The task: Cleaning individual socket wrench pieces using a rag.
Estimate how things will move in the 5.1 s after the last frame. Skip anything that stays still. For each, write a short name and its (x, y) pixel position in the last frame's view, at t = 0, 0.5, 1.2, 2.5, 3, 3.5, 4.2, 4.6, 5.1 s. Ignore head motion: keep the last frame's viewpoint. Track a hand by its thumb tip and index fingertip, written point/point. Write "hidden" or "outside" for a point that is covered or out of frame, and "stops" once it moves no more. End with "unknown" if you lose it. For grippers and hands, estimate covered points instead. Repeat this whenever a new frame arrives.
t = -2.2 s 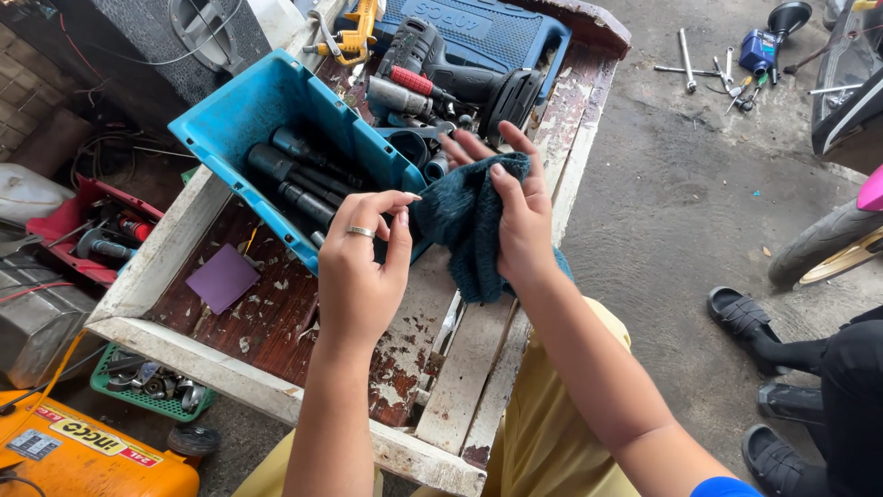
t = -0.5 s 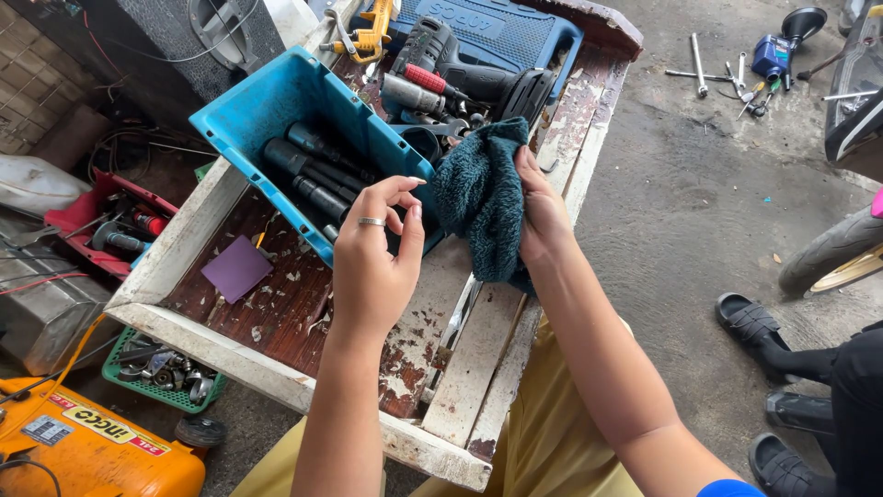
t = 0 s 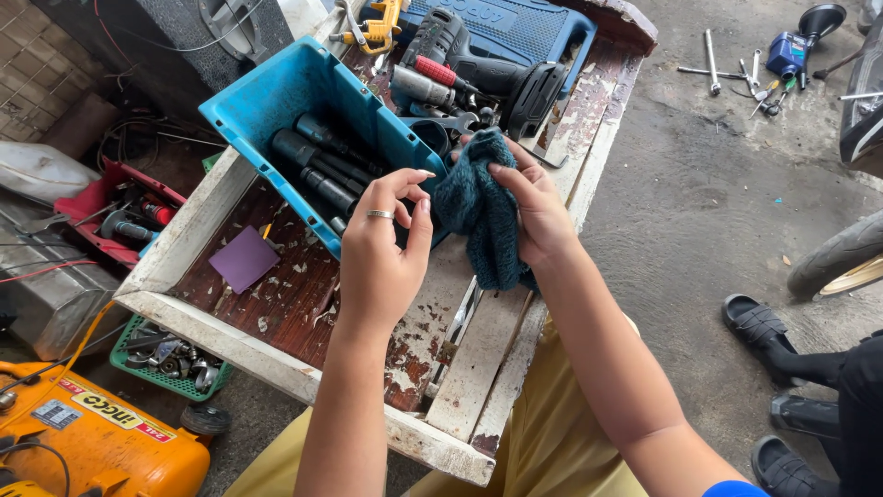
dark teal rag: (483, 207) (478, 214) (476, 243) (475, 227) (479, 243) (469, 220) (472, 233) (476, 221) (478, 243)
small chrome socket: hidden hidden hidden hidden hidden hidden (461, 196) (477, 175) (456, 191)
right hand: (489, 169)/(486, 133) (479, 177)/(473, 131) (466, 188)/(448, 191) (469, 178)/(464, 162) (481, 180)/(471, 189) (493, 173)/(454, 157) (479, 184)/(479, 184) (496, 170)/(488, 167) (457, 213)/(473, 184)

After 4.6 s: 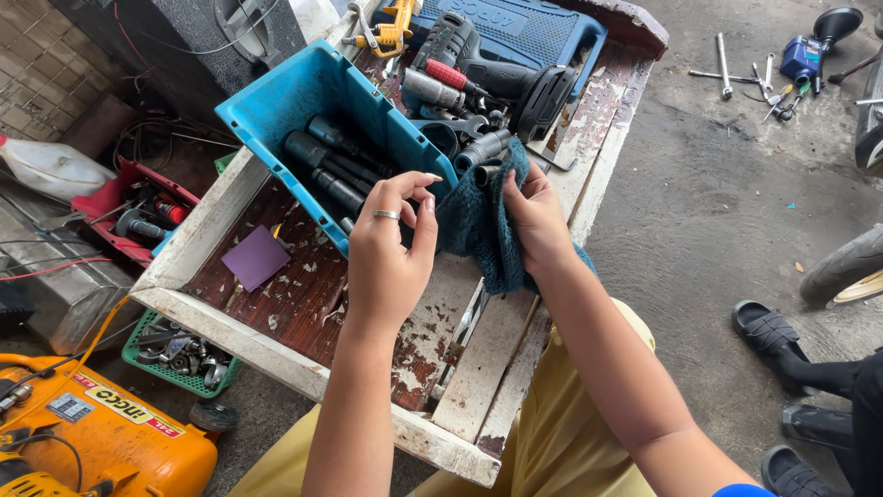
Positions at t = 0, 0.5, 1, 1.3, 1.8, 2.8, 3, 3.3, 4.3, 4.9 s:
dark teal rag: (486, 221) (487, 243) (487, 248) (489, 248) (491, 248) (489, 238) (489, 245) (481, 253) stops
small chrome socket: (487, 175) (466, 191) (460, 200) (456, 196) (465, 192) (474, 199) (468, 210) (465, 208) (453, 197) (456, 200)
left hand: (426, 200)/(433, 181) (441, 207)/(445, 189) (449, 209)/(449, 188) (452, 215)/(449, 185) (455, 229)/(472, 187) (465, 215)/(457, 206) (463, 223)/(452, 185) (457, 221)/(455, 182) (454, 204)/(456, 183) (456, 208)/(460, 188)
right hand: (505, 171)/(498, 168) (467, 213)/(482, 185) (462, 224)/(481, 198) (457, 217)/(481, 200) (455, 221)/(467, 178) (500, 187)/(488, 197) (483, 195)/(477, 198) (456, 219)/(454, 186) (460, 211)/(462, 197) (459, 217)/(463, 203)

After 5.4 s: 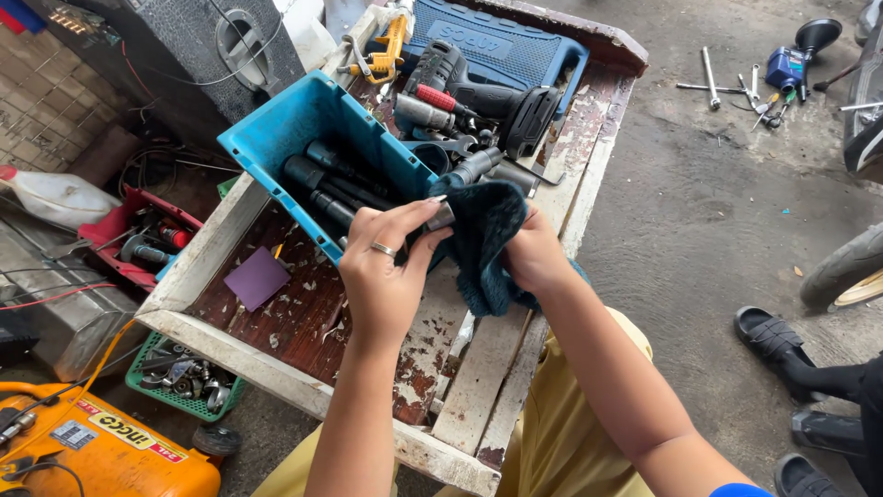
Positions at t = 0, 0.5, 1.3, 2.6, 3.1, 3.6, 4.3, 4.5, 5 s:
dark teal rag: (483, 237) (482, 262) (477, 262) (494, 224) (491, 225) (478, 253) (497, 219) (487, 234) (471, 255)
small chrome socket: (439, 217) (439, 209) (451, 223) (426, 219) (433, 211) (435, 219) (412, 208) (457, 228) (440, 217)
left hand: (455, 223)/(441, 204) (450, 215)/(436, 197) (451, 229)/(444, 199) (414, 226)/(420, 202) (446, 218)/(416, 188) (450, 224)/(415, 193) (427, 212)/(386, 198) (475, 234)/(442, 216) (452, 221)/(416, 211)
right hand: (484, 210)/(484, 210) (466, 224)/(459, 221) (457, 219)/(452, 211) (474, 212)/(471, 185) (472, 215)/(470, 174) (465, 229)/(466, 165) (466, 221)/(474, 180) (457, 222)/(466, 200) (504, 218)/(450, 216)

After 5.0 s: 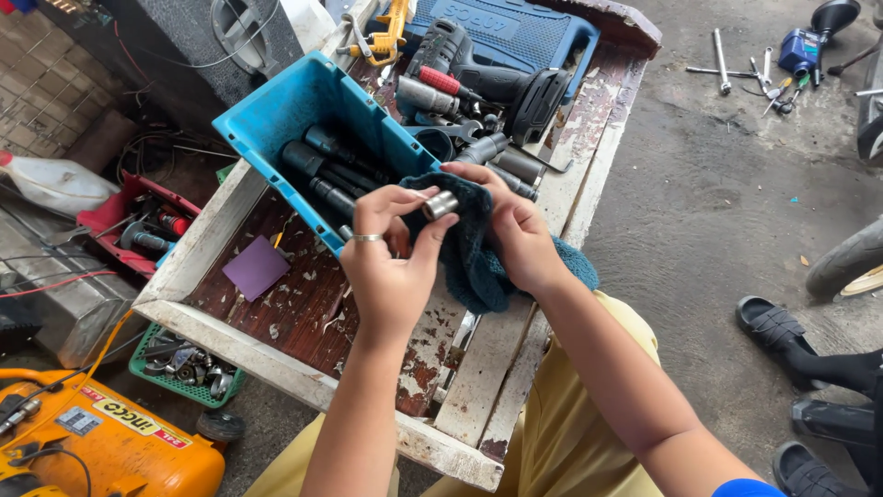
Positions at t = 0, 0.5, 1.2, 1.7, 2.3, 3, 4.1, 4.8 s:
dark teal rag: (472, 246) (488, 255) (502, 222) (489, 242) (491, 248) (496, 250) stops
small chrome socket: (440, 206) (449, 211) (424, 200) (449, 206) (454, 214) (458, 213) stops
left hand: (452, 210)/(415, 199) (460, 210)/(425, 178) (444, 206)/(380, 174) (467, 216)/(440, 202) (470, 219)/(448, 207) (476, 218)/(453, 203) (474, 219)/(452, 199) (481, 217)/(460, 199)
right hand: (507, 207)/(451, 205) (485, 206)/(462, 197) (530, 169)/(508, 162) (495, 199)/(470, 187) (495, 207)/(469, 200) (512, 197)/(476, 199) (515, 179)/(473, 200) (523, 171)/(483, 211)

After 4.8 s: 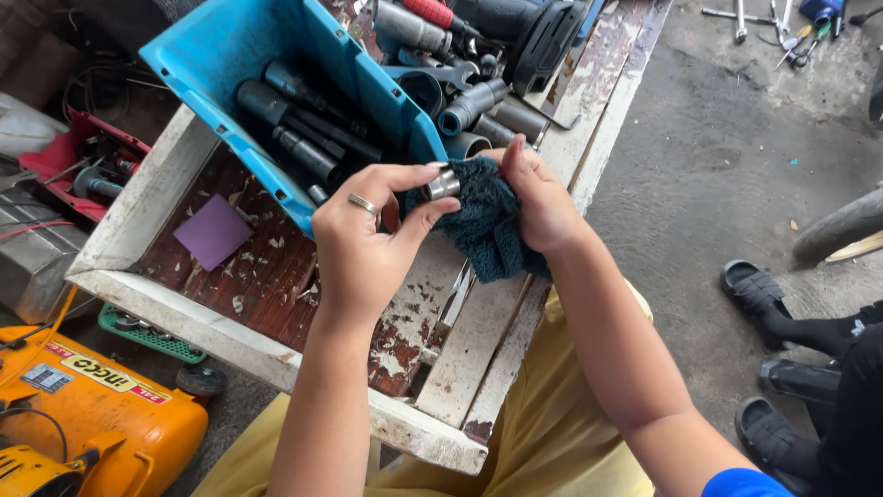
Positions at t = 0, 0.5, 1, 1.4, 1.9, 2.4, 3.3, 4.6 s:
dark teal rag: (487, 224) (484, 225) (486, 223) (493, 228) (470, 199) (463, 227) (461, 234) (469, 197)
small chrome socket: (441, 185) (444, 186) (441, 184) (448, 192) (413, 167) (407, 180) (419, 182) (396, 168)
left hand: (465, 193)/(439, 169) (458, 193)/(435, 173) (459, 192)/(430, 171) (469, 203)/(443, 180) (431, 179)/(399, 161) (421, 185)/(397, 168) (432, 197)/(409, 161) (412, 181)/(394, 157)
right hand: (518, 134)/(470, 182) (514, 140)/(464, 176) (516, 152)/(459, 168) (520, 139)/(474, 182) (479, 152)/(450, 149) (463, 181)/(440, 163) (453, 166)/(429, 142) (508, 135)/(484, 118)

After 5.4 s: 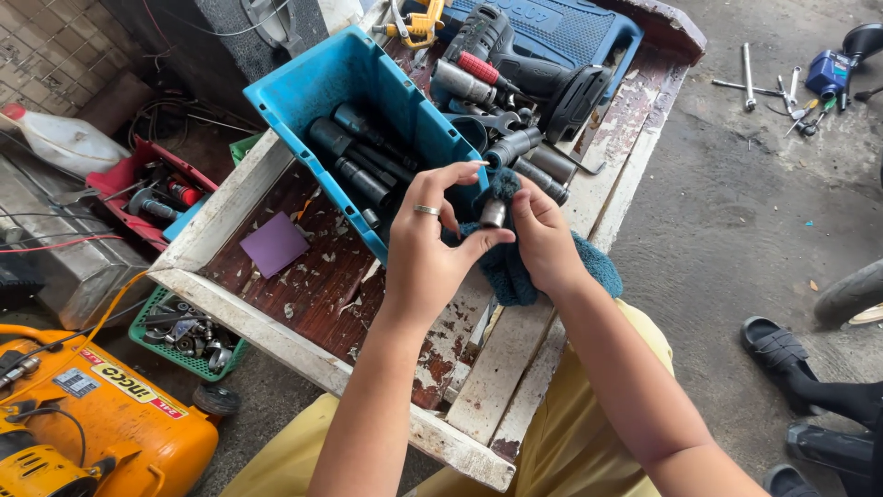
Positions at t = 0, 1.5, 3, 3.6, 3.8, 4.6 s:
dark teal rag: (508, 255) (508, 217) (520, 263) (503, 250) (504, 242) (518, 227)
small chrome socket: (493, 214) (466, 189) (503, 210) (489, 203) (491, 194) (514, 176)
left hand: (517, 226)/(475, 167) (479, 197)/(476, 171) (515, 221)/(512, 187) (501, 207)/(490, 181) (488, 196)/(446, 170) (507, 216)/(455, 188)
right hand: (524, 188)/(495, 172) (533, 181)/(514, 170) (512, 174)/(515, 206) (504, 193)/(479, 190) (513, 185)/(486, 174) (545, 171)/(520, 155)

